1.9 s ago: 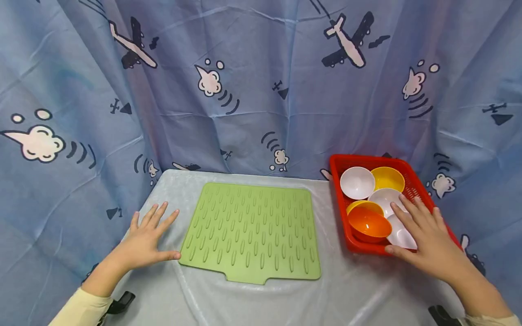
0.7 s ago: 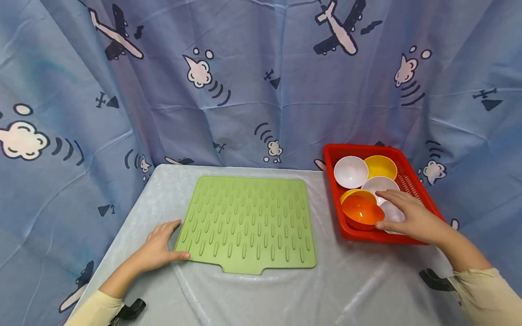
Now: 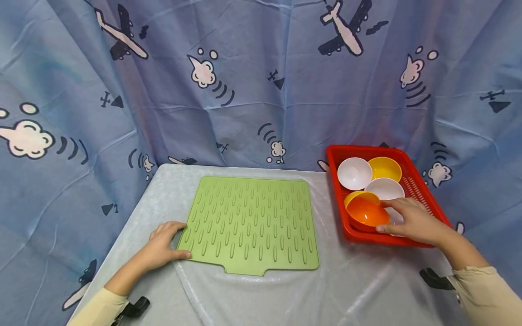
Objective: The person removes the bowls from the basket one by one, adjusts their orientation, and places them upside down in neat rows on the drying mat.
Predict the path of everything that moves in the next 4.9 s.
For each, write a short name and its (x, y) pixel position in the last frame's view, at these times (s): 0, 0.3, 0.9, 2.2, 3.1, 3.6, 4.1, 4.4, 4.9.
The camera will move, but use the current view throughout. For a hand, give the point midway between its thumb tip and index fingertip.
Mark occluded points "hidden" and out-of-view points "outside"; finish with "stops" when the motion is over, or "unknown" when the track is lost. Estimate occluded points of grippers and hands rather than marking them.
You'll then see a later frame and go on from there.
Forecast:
orange bowl: (368, 214) (368, 215) (368, 213) (382, 205) (330, 210) (305, 222) (300, 226) (300, 226) (294, 229)
left hand: (198, 238) (198, 240) (199, 239) (199, 240) (199, 240) (202, 229) (243, 216) (272, 224) (284, 230)
right hand: (386, 216) (386, 217) (382, 215) (394, 206) (343, 212) (318, 223) (313, 227) (313, 227) (308, 230)

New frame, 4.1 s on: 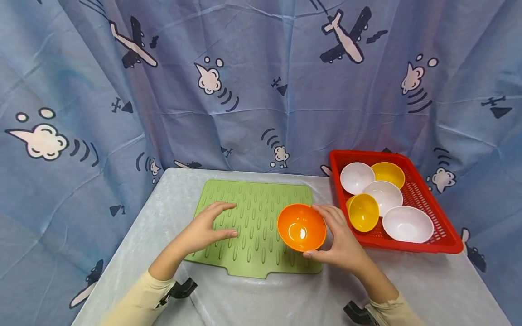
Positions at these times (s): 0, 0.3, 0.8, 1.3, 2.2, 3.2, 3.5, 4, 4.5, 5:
orange bowl: (302, 228) (301, 227) (296, 231) (294, 230) (284, 230) (286, 236) (282, 231) (261, 222) (238, 208) (226, 199)
left hand: (246, 218) (275, 226) (286, 232) (288, 234) (283, 235) (282, 233) (278, 229) (258, 221) (236, 207) (227, 198)
right hand: (315, 229) (314, 229) (310, 232) (309, 233) (311, 229) (306, 235) (303, 231) (279, 222) (257, 208) (244, 198)

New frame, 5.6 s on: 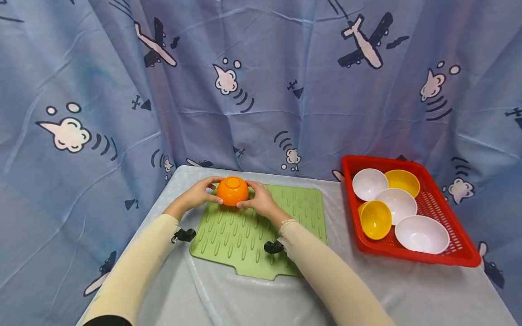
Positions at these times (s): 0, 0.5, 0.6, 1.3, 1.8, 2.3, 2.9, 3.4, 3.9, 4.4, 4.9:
right hand: (249, 192) (246, 191) (245, 191) (245, 193) (245, 193) (256, 190) (287, 178) (336, 190) (379, 206) (387, 213) (383, 217)

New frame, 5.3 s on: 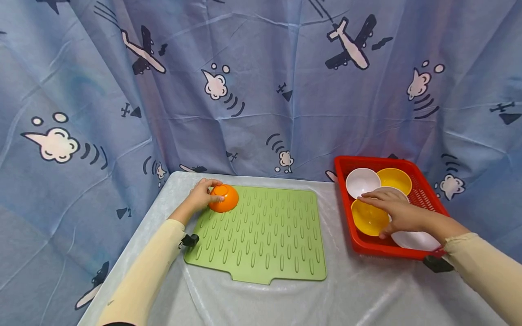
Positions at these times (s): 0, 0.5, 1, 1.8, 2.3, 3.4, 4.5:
yellow bowl: (370, 217) (370, 221) (373, 209) (359, 192) (335, 203) (296, 226) (289, 231)
left hand: (232, 191) (233, 190) (232, 191) (233, 189) (230, 188) (278, 221) (284, 229)
right hand: (376, 218) (377, 223) (380, 209) (368, 191) (342, 203) (306, 224) (297, 231)

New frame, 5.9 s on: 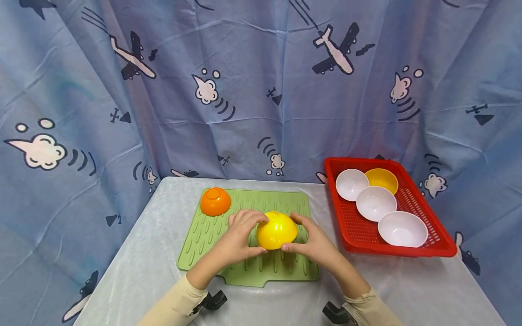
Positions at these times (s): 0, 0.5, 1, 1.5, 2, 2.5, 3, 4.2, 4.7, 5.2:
yellow bowl: (277, 231) (275, 232) (273, 229) (264, 216) (258, 197) (254, 192) (255, 197) (255, 204) stops
left hand: (276, 235) (275, 234) (271, 228) (261, 214) (256, 194) (254, 190) (256, 196) (255, 201) (261, 196) (262, 197)
right hand: (295, 228) (293, 231) (291, 229) (282, 217) (275, 198) (270, 193) (272, 197) (272, 203) (270, 204) (265, 194)

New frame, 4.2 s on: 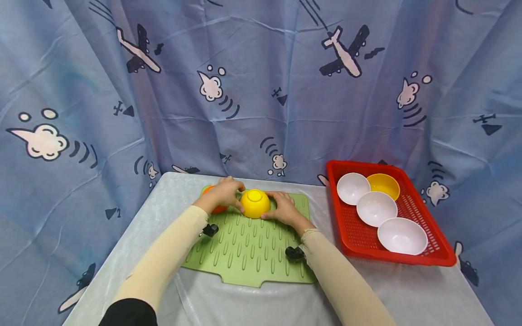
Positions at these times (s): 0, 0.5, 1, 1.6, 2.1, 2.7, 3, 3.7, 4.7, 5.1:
white bowl: (402, 236) (402, 236) (402, 236) (402, 236) (402, 236) (402, 236) (404, 236) (401, 233) (359, 211) (332, 220)
right hand: (272, 204) (271, 204) (266, 194) (334, 191) (397, 209) (413, 233) (411, 235) (408, 231) (367, 211) (340, 221)

